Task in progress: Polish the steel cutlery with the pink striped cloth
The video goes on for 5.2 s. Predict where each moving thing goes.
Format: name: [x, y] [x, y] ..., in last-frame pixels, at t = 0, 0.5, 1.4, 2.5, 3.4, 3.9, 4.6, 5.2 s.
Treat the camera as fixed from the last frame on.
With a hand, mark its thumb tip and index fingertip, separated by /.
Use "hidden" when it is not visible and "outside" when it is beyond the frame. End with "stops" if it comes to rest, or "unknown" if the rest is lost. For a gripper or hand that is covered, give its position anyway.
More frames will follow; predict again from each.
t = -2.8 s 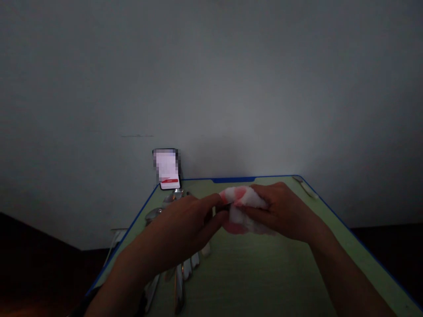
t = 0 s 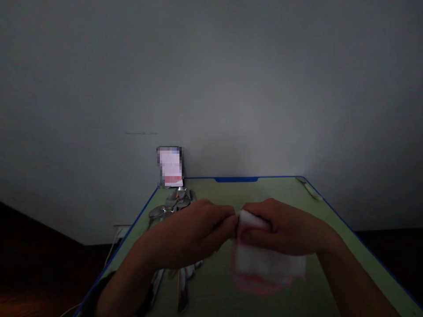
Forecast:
steel fork with white handle: [238, 219] [236, 218] [246, 217] [240, 232] [235, 222] [237, 225] [240, 236] [241, 239]
pink and white striped cloth: [263, 254] [263, 249] [281, 242] [270, 254] [266, 252] [268, 249] [274, 254] [274, 256]
left hand: [239, 222]/[227, 240] [237, 222]/[224, 237] [221, 224]/[230, 206] [237, 230]/[238, 229] [242, 233]/[240, 228] [232, 229]/[232, 220] [228, 247]/[226, 239] [232, 253]/[224, 250]
right hand: [245, 240]/[249, 235] [242, 230]/[247, 231] [260, 224]/[266, 227] [246, 242]/[256, 240] [242, 244]/[247, 234] [247, 239]/[253, 236] [252, 247]/[256, 239] [252, 250]/[254, 242]

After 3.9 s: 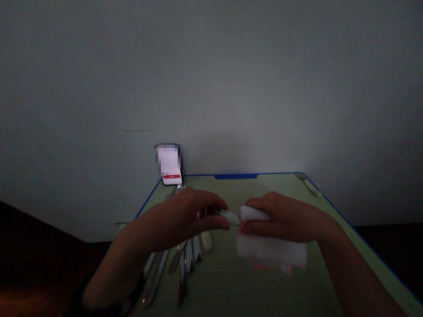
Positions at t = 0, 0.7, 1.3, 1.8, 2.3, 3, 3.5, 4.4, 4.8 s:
steel fork with white handle: [237, 220] [240, 231] [240, 234] [239, 233] [239, 231] [238, 230] [240, 216] [233, 212] [229, 206]
pink and white striped cloth: [268, 243] [274, 248] [274, 250] [272, 251] [271, 253] [270, 256] [269, 250] [255, 241] [266, 237]
left hand: [231, 224]/[231, 216] [227, 242]/[226, 234] [232, 248]/[224, 245] [236, 239]/[231, 240] [239, 239]/[233, 244] [243, 242]/[235, 247] [242, 226]/[234, 243] [223, 205]/[207, 223] [210, 199]/[198, 216]
right hand: [246, 234]/[253, 231] [252, 241]/[256, 234] [252, 245]/[253, 237] [250, 247]/[249, 236] [250, 250]/[247, 233] [250, 250]/[251, 238] [249, 242]/[252, 231] [239, 225]/[244, 226] [249, 225]/[255, 226]

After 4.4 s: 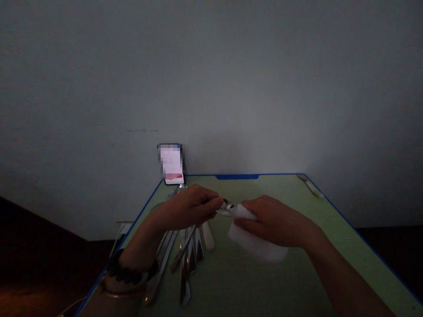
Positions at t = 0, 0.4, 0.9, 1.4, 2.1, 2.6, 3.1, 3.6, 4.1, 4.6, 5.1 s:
steel fork with white handle: [234, 210] [231, 204] hidden hidden [234, 218] [232, 211] [238, 210] [244, 213] [243, 216] [232, 180] [226, 190]
pink and white striped cloth: [256, 239] [267, 235] [261, 247] [265, 250] [273, 250] [279, 240] [278, 242] [275, 244] [271, 248] [262, 224] [259, 230]
left hand: [224, 202]/[209, 221] [212, 196]/[200, 214] [241, 231]/[228, 253] [238, 226]/[230, 243] [218, 214]/[212, 229] [214, 206]/[207, 222] [222, 205]/[219, 213] [230, 211]/[223, 218] [237, 216]/[226, 226] [216, 180]/[222, 180] [227, 197]/[229, 187]
right hand: [240, 223]/[245, 224] [250, 223]/[256, 224] [243, 236]/[247, 241] [242, 234]/[242, 237] [250, 234]/[259, 241] [257, 226]/[265, 232] [256, 224]/[265, 233] [251, 226]/[259, 233] [251, 228]/[259, 236] [253, 199]/[251, 212] [248, 203]/[245, 216]

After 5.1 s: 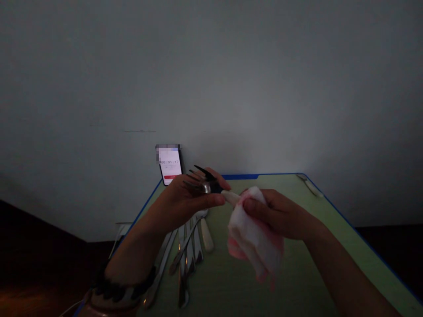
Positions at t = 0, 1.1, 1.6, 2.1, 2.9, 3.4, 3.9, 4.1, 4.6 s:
steel fork with white handle: [223, 192] [218, 196] [209, 197] [216, 178] [243, 196] [238, 204] [234, 206] [233, 206] [229, 213]
pink and white striped cloth: [256, 232] [248, 227] [246, 227] [254, 181] [252, 187] [243, 185] [247, 194] [247, 198] [244, 212]
left hand: [224, 199]/[226, 189] [220, 202]/[219, 198] [220, 213]/[224, 197] [215, 189]/[223, 200] [237, 205]/[238, 217] [238, 213]/[239, 222] [232, 218]/[233, 217] [231, 218]/[228, 220] [224, 228]/[220, 232]
right hand: [245, 205]/[242, 218] [242, 220]/[239, 203] [236, 213]/[231, 206] [267, 165]/[249, 168] [266, 171]/[248, 179] [248, 185]/[244, 190] [247, 195]/[249, 204] [247, 196]/[249, 207] [245, 212]/[248, 219]

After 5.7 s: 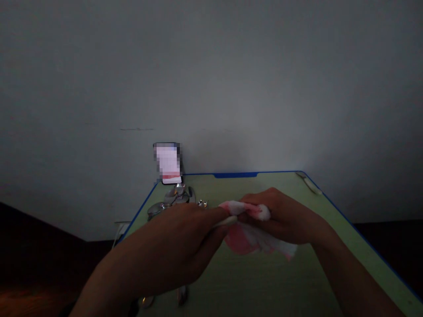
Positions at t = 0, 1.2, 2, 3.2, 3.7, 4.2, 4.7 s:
left hand: [230, 235]/[236, 228] [234, 236]/[238, 230] [232, 236]/[238, 226] [233, 233]/[240, 222] [230, 231]/[225, 235] [230, 231]/[225, 237] [229, 229]/[220, 237]
right hand: [244, 219]/[249, 226] [247, 235]/[250, 228] [245, 223]/[254, 228] [254, 222]/[251, 226] [255, 214]/[253, 219] [251, 215]/[251, 219] [255, 213]/[256, 218]

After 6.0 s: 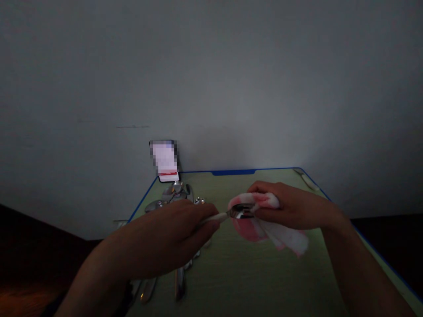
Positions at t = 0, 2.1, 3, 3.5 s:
pink and white striped cloth: [263, 222] [272, 223] [276, 225] [275, 226]
right hand: [258, 214]/[251, 206] [260, 204]/[252, 201] [261, 207]/[252, 203] [262, 208]/[253, 204]

